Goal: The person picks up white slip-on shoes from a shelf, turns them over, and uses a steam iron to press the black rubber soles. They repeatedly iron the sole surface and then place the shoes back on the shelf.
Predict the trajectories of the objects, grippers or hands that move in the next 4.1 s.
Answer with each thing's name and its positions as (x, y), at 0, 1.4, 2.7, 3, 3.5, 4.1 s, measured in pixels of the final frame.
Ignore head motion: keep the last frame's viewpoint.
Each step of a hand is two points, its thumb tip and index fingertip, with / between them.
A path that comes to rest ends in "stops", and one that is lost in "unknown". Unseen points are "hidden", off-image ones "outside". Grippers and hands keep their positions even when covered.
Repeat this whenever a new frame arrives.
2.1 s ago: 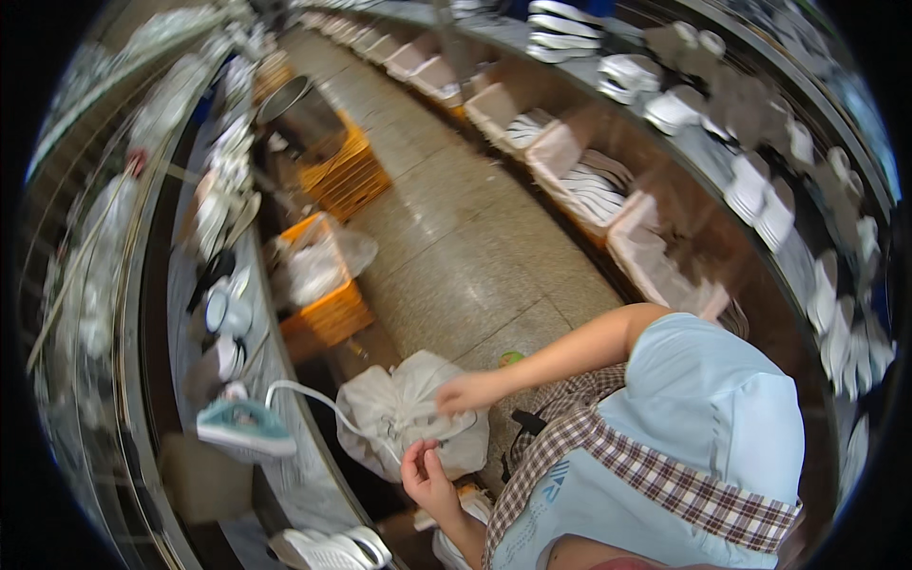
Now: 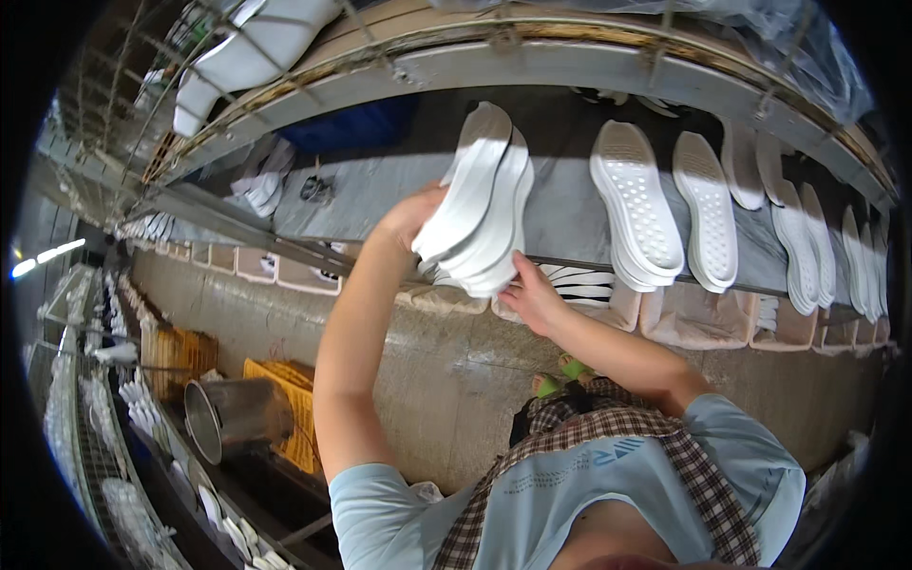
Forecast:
white shoe sole with black tread: (502, 228) outside (423, 348) (380, 568) stops
white shoe sole with black tread: (487, 211) hidden (439, 535) (438, 531) (424, 528) (433, 422)
white shoe sole with black tread: (473, 195) hidden (412, 546) (407, 542) (405, 522) (420, 544)
left hand: (463, 185)/(475, 180) (412, 563)/(407, 529) (414, 528)/(419, 495) (409, 522)/(415, 489) (403, 505)/(409, 471) (404, 543)/(408, 504)
right hand: (515, 251)/(504, 256) (528, 554)/(492, 558) (471, 178)/(452, 196) (454, 287)/(453, 291) (501, 530)/(440, 521) (514, 404)/(445, 396)

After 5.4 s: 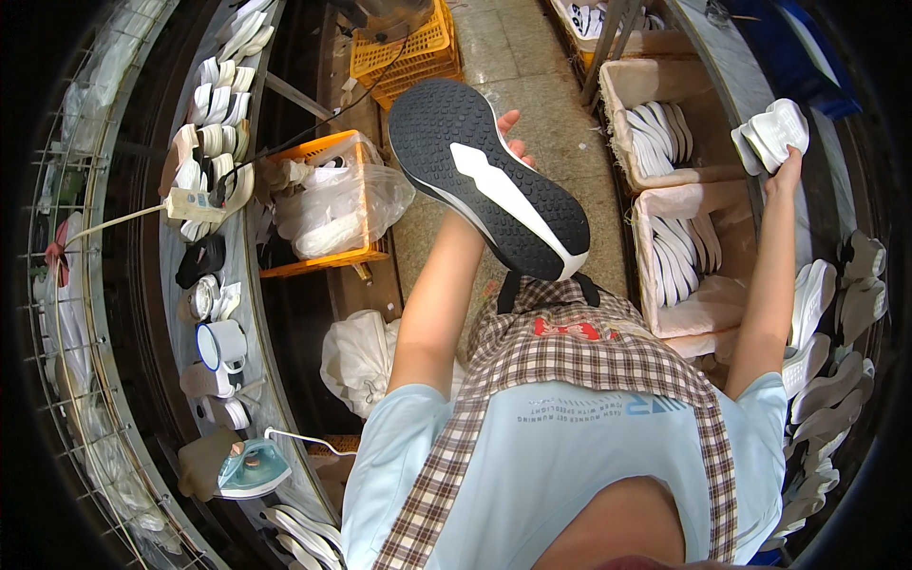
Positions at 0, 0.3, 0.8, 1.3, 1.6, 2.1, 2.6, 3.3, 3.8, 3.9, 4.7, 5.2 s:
white shoe sole with black tread: (486, 178) (486, 176) (518, 167) (675, 142) (673, 147) (659, 154) (658, 157) (531, 184) (510, 179) (511, 179) (622, 165) (783, 135)
white shoe sole with black tread: hidden hidden (465, 164) (472, 177) (471, 175) (484, 194) (485, 192) (481, 183) (466, 190) (445, 153) (594, 143) (788, 106)
left hand: (463, 135)/(517, 114) (455, 132)/(512, 114) (493, 123)/(535, 113) (472, 128)/(543, 125) (475, 130)/(546, 131) (459, 138)/(511, 122) (461, 137)/(509, 122) (510, 122)/(558, 121) (494, 119)/(553, 109) (503, 116)/(553, 110) (605, 152)/(604, 111) (780, 91)/(783, 87)
right hand: (787, 142)/(781, 134) (787, 142)/(788, 151) (568, 242)/(577, 160) (724, 205)/(684, 164) (724, 215)/(680, 169) (715, 215)/(669, 172) (712, 212)/(671, 175) (610, 204)/(568, 186) (611, 186)/(555, 177) (613, 189)/(558, 179) (606, 197)/(653, 154) (821, 147)/(809, 144)

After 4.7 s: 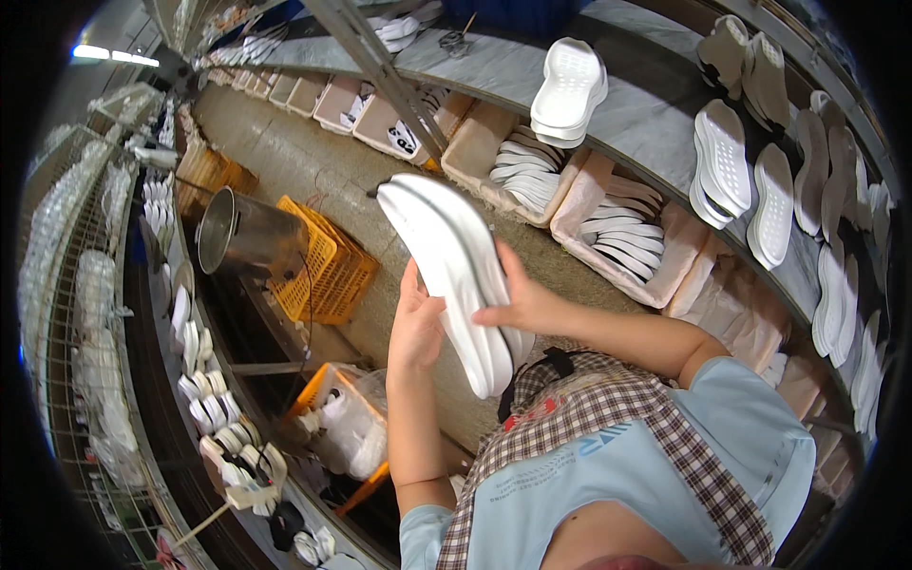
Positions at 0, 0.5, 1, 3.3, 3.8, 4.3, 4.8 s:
white shoe sole with black tread: (470, 278) (560, 92) (553, 100) hidden hidden hidden hidden
white shoe sole with black tread: (439, 285) (539, 66) (553, 67) hidden hidden hidden hidden
left hand: (448, 287)/(431, 249) (520, 67)/(524, 55) (531, 52)/(544, 69) unknown
right hand: (471, 320)/(489, 238) (587, 60)/(588, 61) (586, 92)/(594, 93) outside outside outside outside

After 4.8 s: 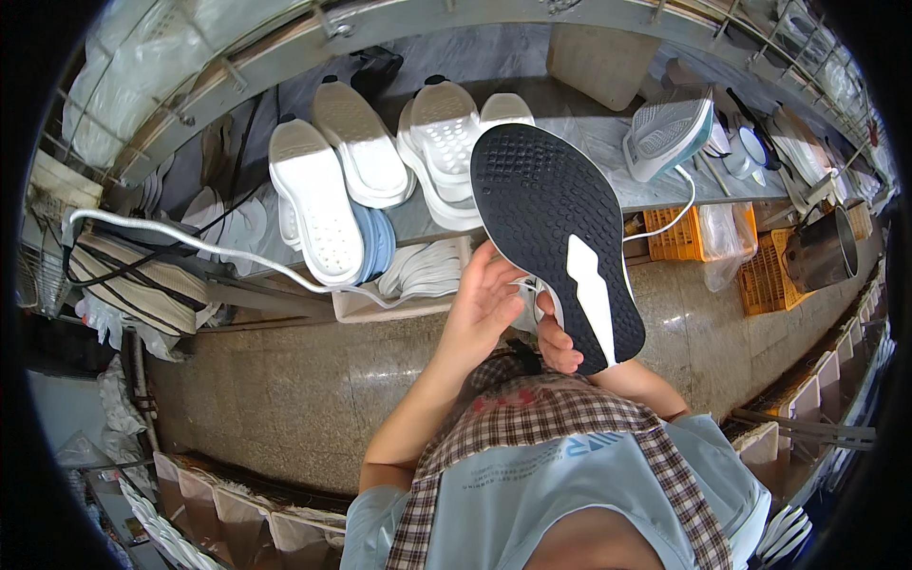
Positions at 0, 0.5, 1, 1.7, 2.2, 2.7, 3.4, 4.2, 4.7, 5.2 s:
white shoe sole with black tread: (559, 242) (533, 295) (520, 282) (456, 256) (361, 261) (304, 173) (304, 139) (290, 129) stops
white shoe sole with black tread: (446, 138) (446, 138) (446, 138) (446, 138) (446, 138) (453, 140) (475, 144) (519, 225) (472, 243) (386, 242)
left hand: (523, 298)/(498, 241) (520, 348)/(481, 278) (491, 296)/(456, 241) (480, 337)/(432, 259) (386, 305)/(346, 274) (384, 212)/(342, 172) (352, 187)/(348, 181) (490, 265)/(459, 204) (483, 315)/(428, 243) (341, 216)/(333, 189)
right hand: (593, 276)/(553, 310) (559, 317)/(537, 371) (559, 299)/(526, 345) (515, 275)/(491, 255) (530, 215)/(544, 177) (475, 133)/(486, 129) (516, 166)/(501, 144) (572, 265)/(512, 280) (552, 266)/(502, 272) (519, 285)/(484, 258)

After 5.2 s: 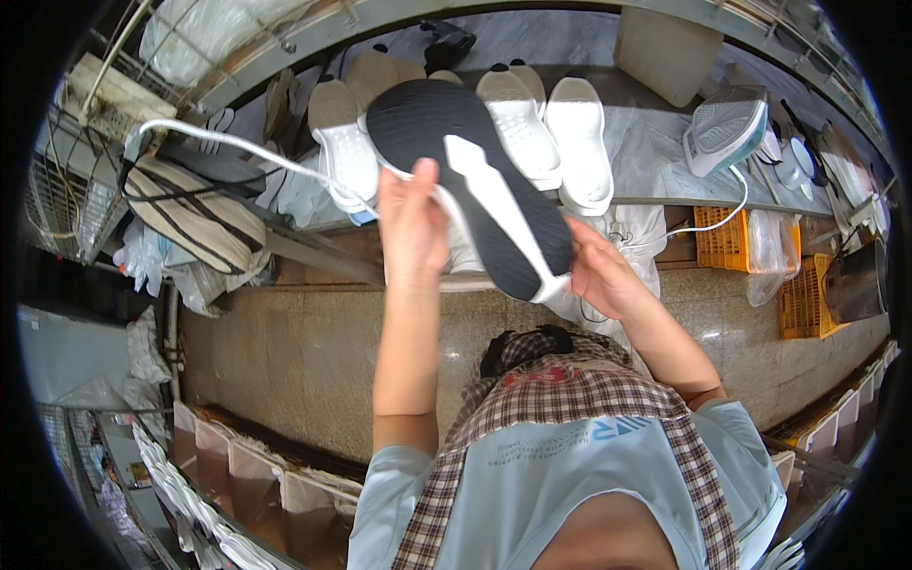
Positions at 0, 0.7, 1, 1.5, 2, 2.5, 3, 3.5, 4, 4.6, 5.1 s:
white shoe sole with black tread: (470, 185) (387, 85) (399, 96) (406, 111) stops
white shoe sole with black tread: (579, 145) (575, 145) (589, 143) (639, 171) (598, 203) (594, 206) (585, 199) (601, 203) (650, 160) (612, 144) (612, 144)
white shoe sole with black tread: (519, 128) (519, 128) (519, 128) (519, 128) (519, 128) (519, 128) (519, 128) (519, 128) (521, 130) (501, 179) (517, 200)
left hand: (424, 162)/(416, 137) (419, 94)/(414, 93) (457, 99)/(455, 83) (583, 200)/(555, 154) (592, 264)/(566, 190) (588, 264)/(564, 190) (566, 175)/(559, 148) (576, 158)/(578, 145) (508, 146)/(475, 125) (468, 232)/(523, 219) (488, 255)/(543, 282)
right hand: (585, 248)/(552, 223) (591, 176)/(601, 164) (614, 170)/(604, 166) (659, 218)/(626, 216) (644, 256)/(601, 246) (651, 274)/(606, 264) (669, 291)/(619, 245) (679, 288)/(637, 240) (655, 228)/(677, 191) (589, 187)/(589, 156) (580, 222)/(559, 185)

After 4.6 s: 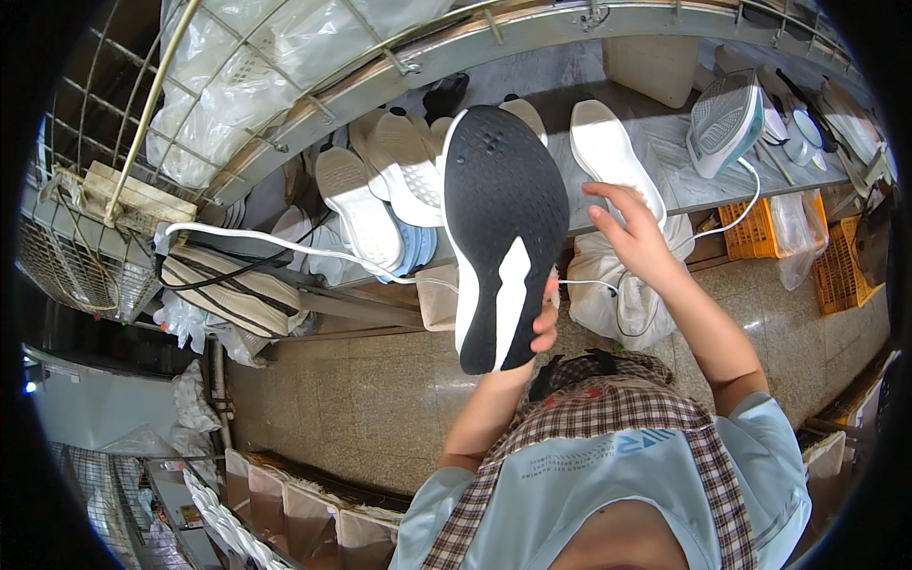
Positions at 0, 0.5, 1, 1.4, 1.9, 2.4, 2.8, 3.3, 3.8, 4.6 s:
white shoe sole with black tread: (502, 235) (515, 257) (524, 261) (564, 269) (625, 268) (630, 256) (643, 242) (679, 219) (666, 223) (661, 230)
teal and white steam iron: (725, 123) (725, 123) (725, 123) (725, 123) (725, 123) (725, 123) (725, 123) (725, 123) (721, 126) (724, 163)
thin gray metal tool: (777, 162) (777, 162) (777, 162) (777, 162) (777, 162) (777, 162) (765, 148) (775, 137) (776, 139) (776, 146)
left hand: (484, 282)/(532, 264) (506, 300)/(559, 322) (512, 304)/(566, 321) (493, 289)/(524, 233) (588, 264)/(583, 212) (601, 240)/(589, 202) (617, 227)/(599, 190) (651, 221)/(632, 181) (639, 235)/(613, 193) (648, 253)/(625, 208)
right hand: (594, 219)/(590, 187) (581, 265)/(559, 229) (589, 264)/(565, 232) (624, 275)/(602, 240) (666, 270)/(653, 240) (776, 176)/(776, 171) (770, 167)/(772, 166) (752, 156)/(754, 145) (731, 141)/(733, 129) (754, 173)/(761, 149)

